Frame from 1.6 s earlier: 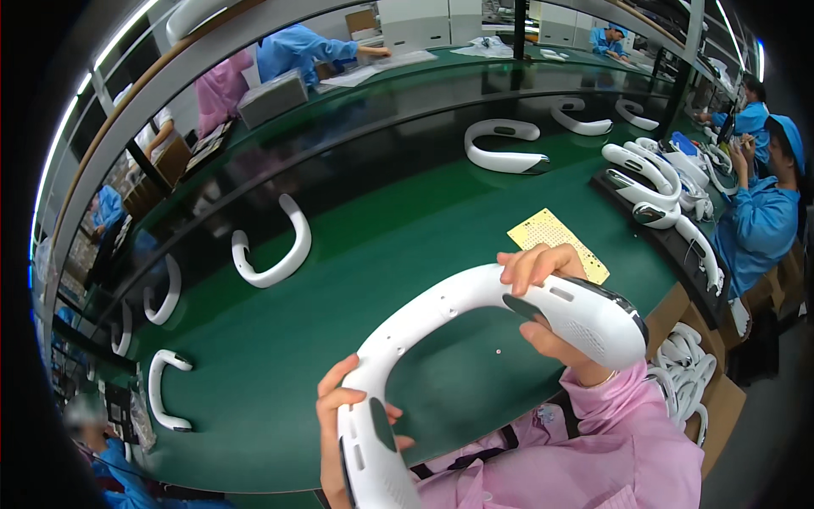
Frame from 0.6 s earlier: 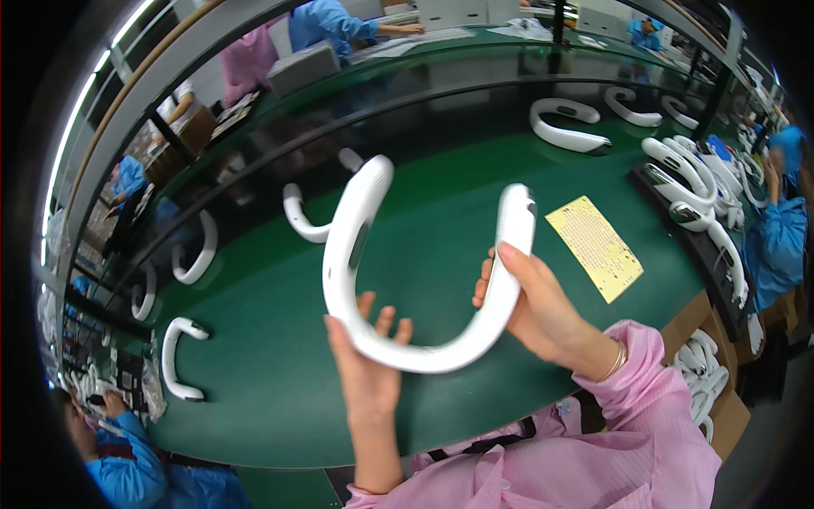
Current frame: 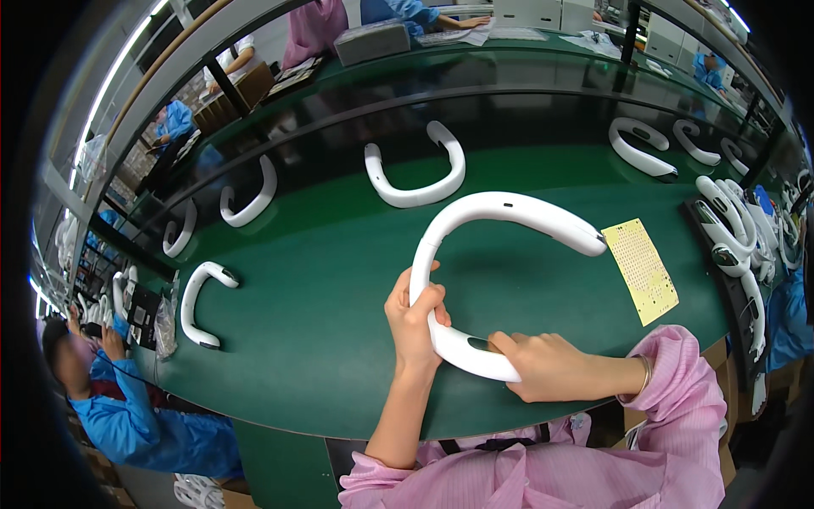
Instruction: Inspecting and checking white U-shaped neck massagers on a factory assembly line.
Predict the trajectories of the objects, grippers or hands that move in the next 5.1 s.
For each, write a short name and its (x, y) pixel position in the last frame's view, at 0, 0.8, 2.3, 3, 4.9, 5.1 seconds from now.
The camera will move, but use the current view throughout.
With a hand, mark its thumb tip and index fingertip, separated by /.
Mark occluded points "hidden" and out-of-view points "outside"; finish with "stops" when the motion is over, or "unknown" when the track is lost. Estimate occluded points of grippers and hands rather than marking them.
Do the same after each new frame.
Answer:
white U-shaped neck massager: (445, 223) (641, 140) stops
white U-shaped neck massager: (422, 196) (455, 191) (486, 247) (509, 252) (528, 344) (512, 382)
left hand: (440, 287)/(437, 263) (440, 200)/(433, 186) (442, 343)/(481, 287) (466, 362)/(494, 302) (428, 356)/(410, 303) (369, 293)/(417, 293)
right hand: (512, 380)/(501, 350) (561, 192)/(548, 166) (530, 331)/(512, 329) (532, 333)/(513, 317) (587, 275)/(580, 245) (582, 235)/(558, 251)

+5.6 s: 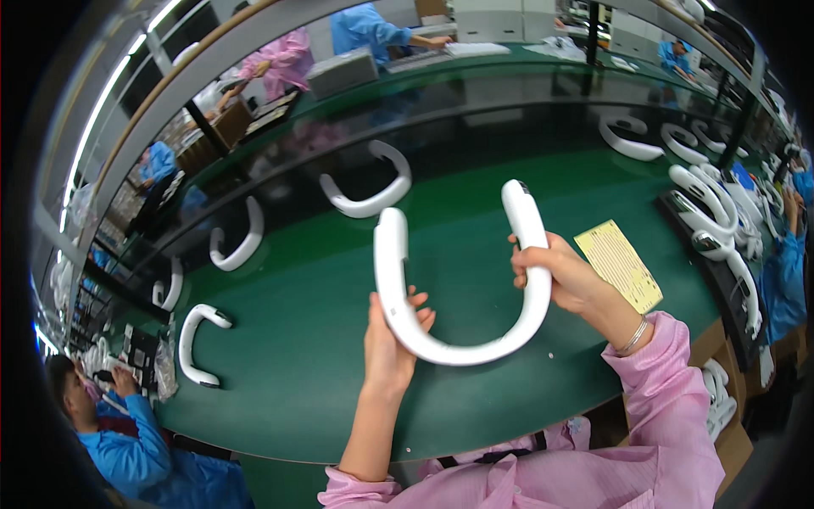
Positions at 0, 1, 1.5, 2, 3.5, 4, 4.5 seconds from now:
white U-shaped neck massager: (468, 355) (507, 149) stops
white U-shaped neck massager: (378, 204) (485, 193) (461, 258) (457, 262) (441, 271) (467, 241) (476, 240)
left hand: (373, 292)/(410, 289) (394, 268)/(438, 254) (389, 379)/(423, 325) (378, 370)/(417, 328) (423, 341)/(424, 325) (428, 327)/(441, 293) (442, 355)/(457, 308)
right hand: (517, 253)/(516, 239) (541, 268)/(557, 204) (536, 331)/(531, 311) (536, 334)/(536, 313) (465, 432)/(454, 399) (482, 417)/(466, 378) (479, 416)/(469, 375)

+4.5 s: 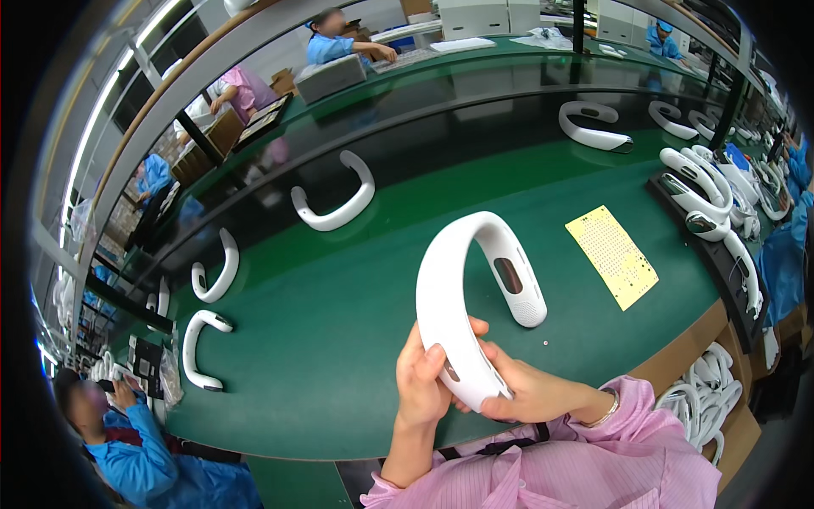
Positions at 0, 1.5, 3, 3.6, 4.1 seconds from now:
white U-shaped neck massager: (464, 229) (464, 235) (528, 292) (511, 379) (485, 335)
left hand: (434, 342)/(449, 296) (427, 307)/(463, 272) (433, 380)/(419, 323) (350, 303)/(412, 302) (385, 281)/(421, 272)
right hand: (476, 402)/(465, 363) (528, 300)/(513, 298) (578, 304)/(589, 272) (567, 233)/(543, 252) (539, 223)/(539, 222)

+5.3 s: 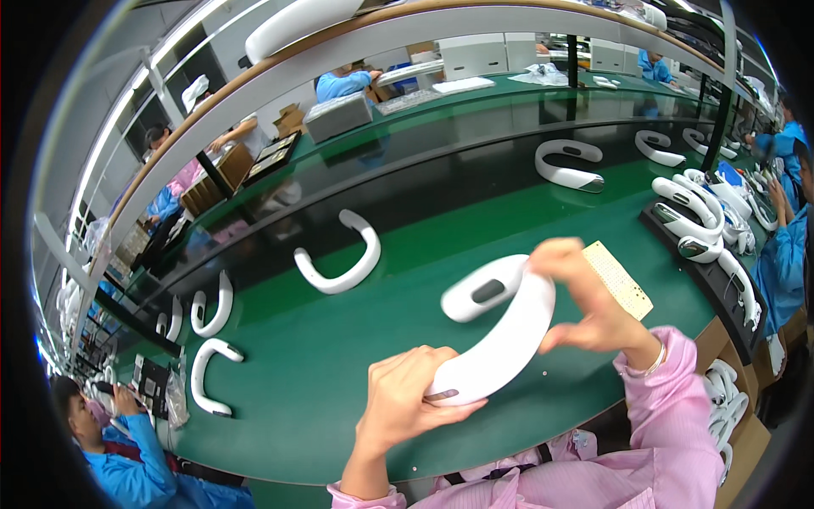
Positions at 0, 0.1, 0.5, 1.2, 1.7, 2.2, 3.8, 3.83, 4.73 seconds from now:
white U-shaped neck massager: (528, 312) (512, 300) (452, 283) (482, 282) (481, 289) (440, 296) (501, 404) (499, 404) (368, 239)
left hand: (475, 400)/(452, 355) (466, 419)/(442, 366) (390, 377)/(425, 357) (446, 382)/(469, 355) (441, 401)/(463, 375) (386, 355)/(394, 333) (364, 343)/(414, 346) (366, 341)/(415, 345) (385, 342)/(395, 328)
right hand: (545, 350)/(534, 264) (562, 332)/(540, 261) (553, 324)/(517, 339) (541, 320)/(502, 341) (542, 325)/(502, 345) (555, 361)/(537, 317) (559, 275)/(534, 299) (559, 275)/(531, 298) (416, 243)/(417, 252)

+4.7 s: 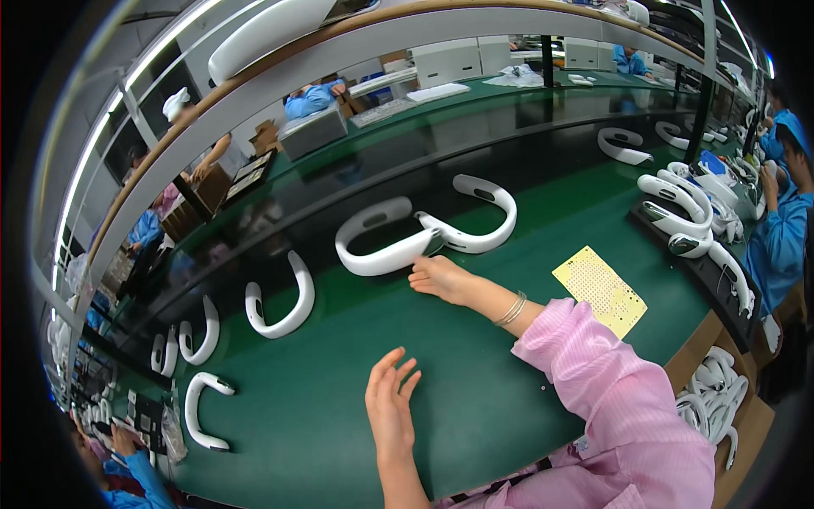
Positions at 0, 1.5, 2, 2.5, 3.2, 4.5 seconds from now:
white U-shaped neck massager: (490, 241) (448, 317) (473, 323) (493, 325) (449, 348) (507, 442)
left hand: (388, 367)/(398, 351) (399, 404)/(436, 379) (459, 411)/(478, 376) (468, 427)/(481, 387) (426, 380)/(414, 360) (356, 376)/(413, 372)
right hand: (410, 259)/(411, 268) (538, 361)/(519, 355) (517, 367)/(496, 374) (520, 369)/(501, 371) (559, 423)/(524, 381) (558, 299)/(531, 319)

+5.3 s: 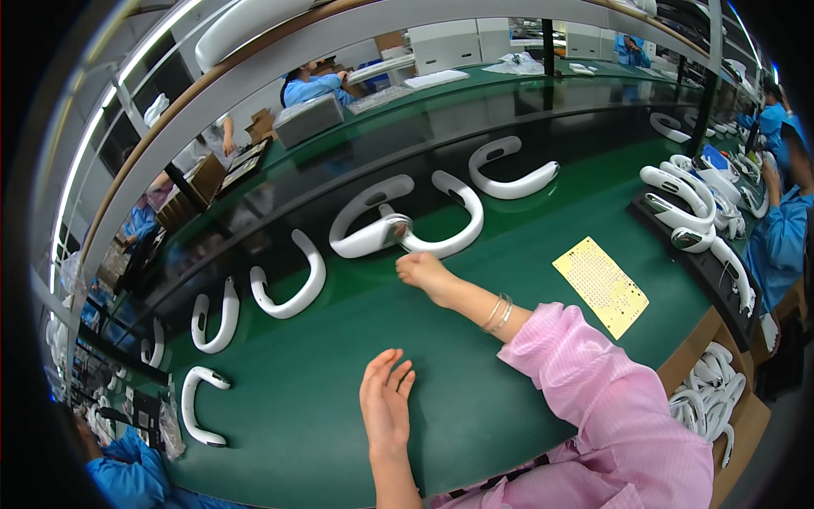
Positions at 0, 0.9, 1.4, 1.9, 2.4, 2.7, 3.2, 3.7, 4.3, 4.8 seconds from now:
white U-shaped neck massager: (459, 241) (468, 348) (421, 315) (456, 306) (465, 311) (458, 316) (405, 328) (430, 325) (483, 384) (471, 440)
left hand: (382, 366)/(392, 352) (421, 450)/(443, 416) (368, 422)/(414, 392) (430, 425)/(461, 386) (438, 441)/(463, 400) (409, 442)/(445, 401) (358, 379)/(399, 360) (392, 379)/(429, 362) (428, 469)/(380, 395) (341, 370)/(393, 365)
right hand: (399, 262)/(397, 262) (553, 355)/(530, 285) (531, 337)/(491, 350) (518, 332)/(482, 352) (522, 332)/(483, 351) (529, 337)/(492, 350) (536, 437)/(509, 353) (507, 425)/(476, 381) (542, 354)/(556, 286) (517, 314)/(505, 316)

